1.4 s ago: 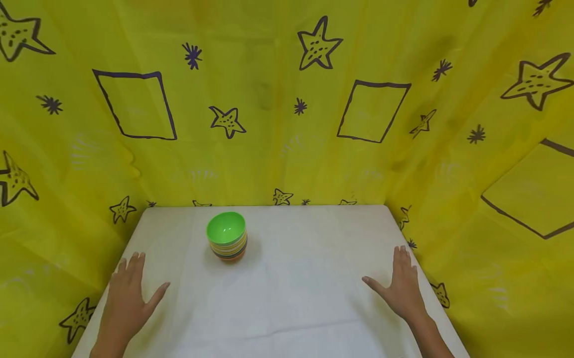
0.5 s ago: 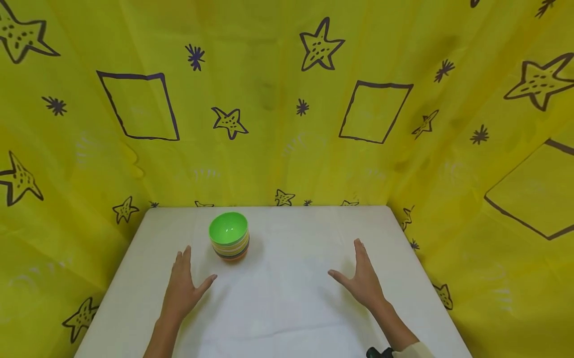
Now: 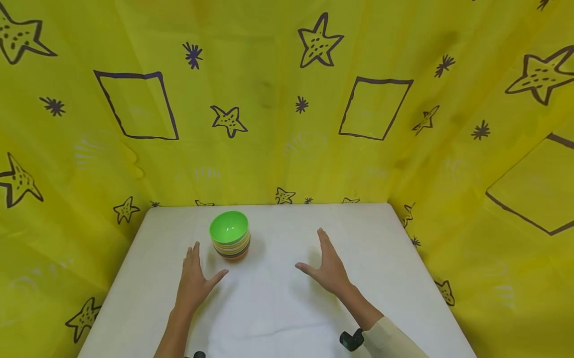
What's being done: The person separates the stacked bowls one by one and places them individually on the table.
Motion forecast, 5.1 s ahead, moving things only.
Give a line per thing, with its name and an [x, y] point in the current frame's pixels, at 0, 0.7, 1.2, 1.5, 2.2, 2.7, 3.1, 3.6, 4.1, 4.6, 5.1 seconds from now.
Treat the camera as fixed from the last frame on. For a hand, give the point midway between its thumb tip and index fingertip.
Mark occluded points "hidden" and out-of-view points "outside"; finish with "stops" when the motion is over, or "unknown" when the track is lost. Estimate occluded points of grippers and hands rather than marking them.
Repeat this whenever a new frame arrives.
green plastic bowl: [229, 228] [229, 228] [229, 228] [229, 228] [233, 226] [236, 224] [237, 224] [237, 220] [244, 209] [271, 213] [275, 229]
left hand: [215, 259] [228, 255] [231, 249] [233, 249] [236, 246] stops
right hand: [312, 248] [273, 237] [253, 228] [244, 226] [242, 225] [243, 225] [240, 227] [241, 223] [250, 213] [277, 215] [280, 231]

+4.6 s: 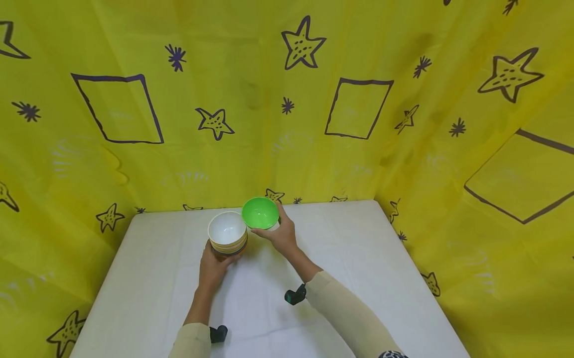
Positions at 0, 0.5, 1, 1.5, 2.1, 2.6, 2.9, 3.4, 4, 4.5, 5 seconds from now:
green plastic bowl: [260, 214] [265, 229] [265, 236] stops
right hand: [266, 215] [270, 232] [270, 238] [272, 241] [277, 236] [275, 222] [264, 220] [240, 225] [232, 229] [231, 230] [235, 225]

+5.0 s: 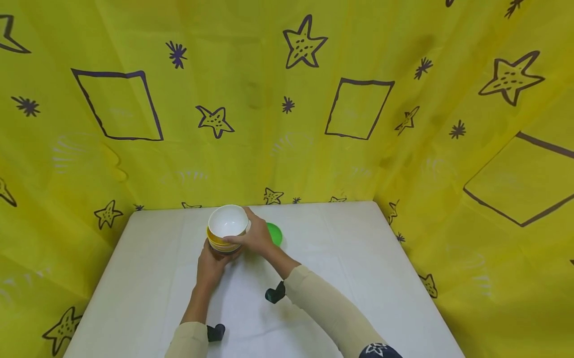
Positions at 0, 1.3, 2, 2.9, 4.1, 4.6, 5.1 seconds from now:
white plastic bowl: [229, 222] [276, 209] [296, 221] [299, 234] stops
right hand: [233, 224] [281, 211] [301, 223] [304, 236] [309, 229] [275, 221] [249, 223]

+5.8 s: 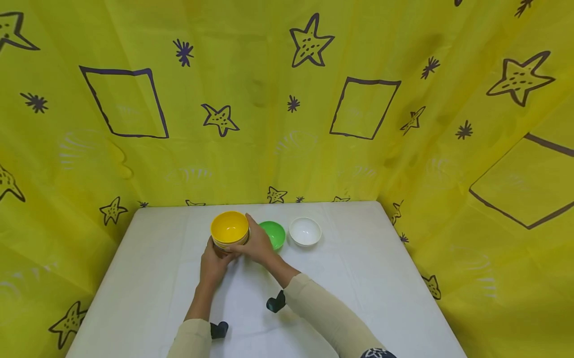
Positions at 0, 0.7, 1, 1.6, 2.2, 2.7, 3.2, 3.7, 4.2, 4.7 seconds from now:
yellow plastic bowl: [230, 228] [229, 227] [229, 227] [229, 227] [232, 222] [245, 219] [269, 218] [298, 210] [322, 216] [335, 222]
right hand: [239, 230] [234, 232] [234, 231] [236, 228] [238, 224] [252, 221] [274, 221] [303, 214] [327, 218] [341, 226]

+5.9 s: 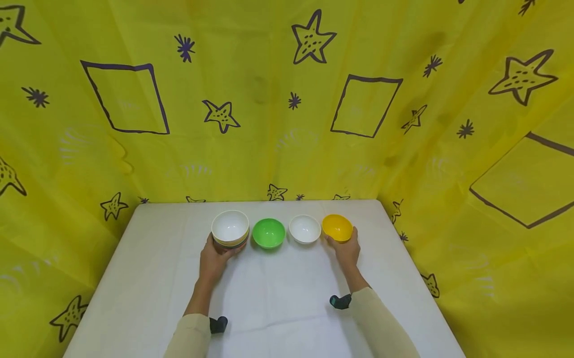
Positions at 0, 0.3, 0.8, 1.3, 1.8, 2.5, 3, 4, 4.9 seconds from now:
right hand: [346, 233] [347, 232] [346, 234] [332, 213] [340, 212] [348, 216] [301, 197] [233, 225] [232, 225]

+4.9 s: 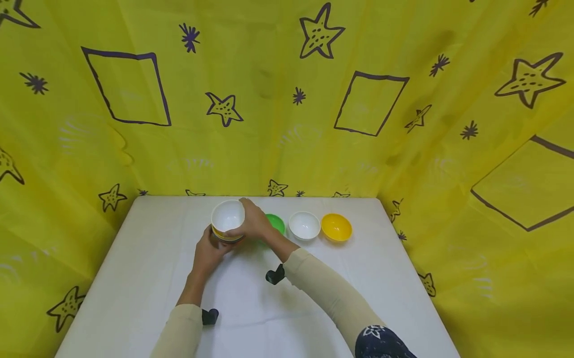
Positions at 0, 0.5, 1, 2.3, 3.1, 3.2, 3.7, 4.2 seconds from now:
white plastic bowl: [229, 217] [224, 220] [223, 250] [225, 278] stops
right hand: [233, 220] [230, 224] [228, 253] [231, 279] [246, 219] [244, 217] [238, 226] [235, 227]

